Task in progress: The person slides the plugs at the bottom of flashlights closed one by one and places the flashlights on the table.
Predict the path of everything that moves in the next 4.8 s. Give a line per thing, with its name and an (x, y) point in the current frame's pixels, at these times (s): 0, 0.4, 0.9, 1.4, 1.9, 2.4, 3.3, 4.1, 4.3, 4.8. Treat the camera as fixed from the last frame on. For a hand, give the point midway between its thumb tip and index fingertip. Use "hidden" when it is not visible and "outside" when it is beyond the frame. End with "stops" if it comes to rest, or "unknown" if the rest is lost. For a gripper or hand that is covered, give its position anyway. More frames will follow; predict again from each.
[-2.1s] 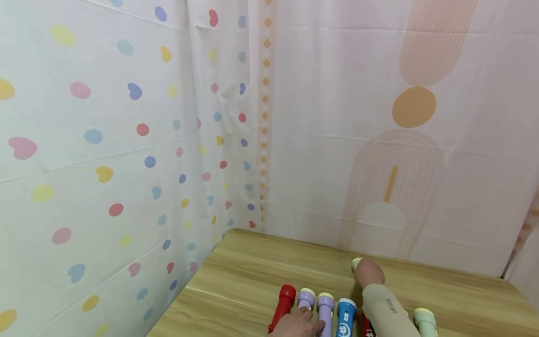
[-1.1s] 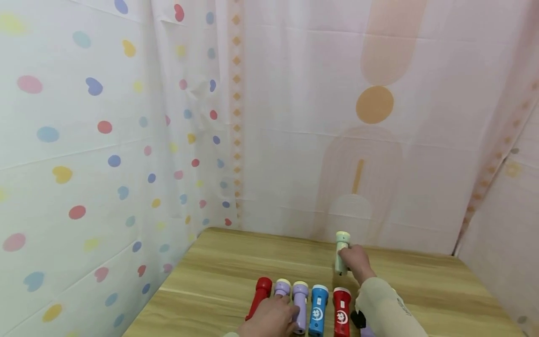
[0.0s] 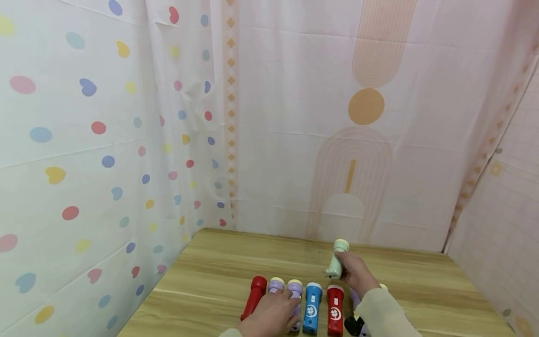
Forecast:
pale green flashlight: (338, 258) (336, 263) (332, 269) (327, 272) (321, 274) (318, 277) stops
left hand: (286, 310) (288, 306) (292, 294) (296, 290) stops
right hand: (323, 253) (322, 259) (320, 264) (313, 268) (308, 269) (303, 274) stops

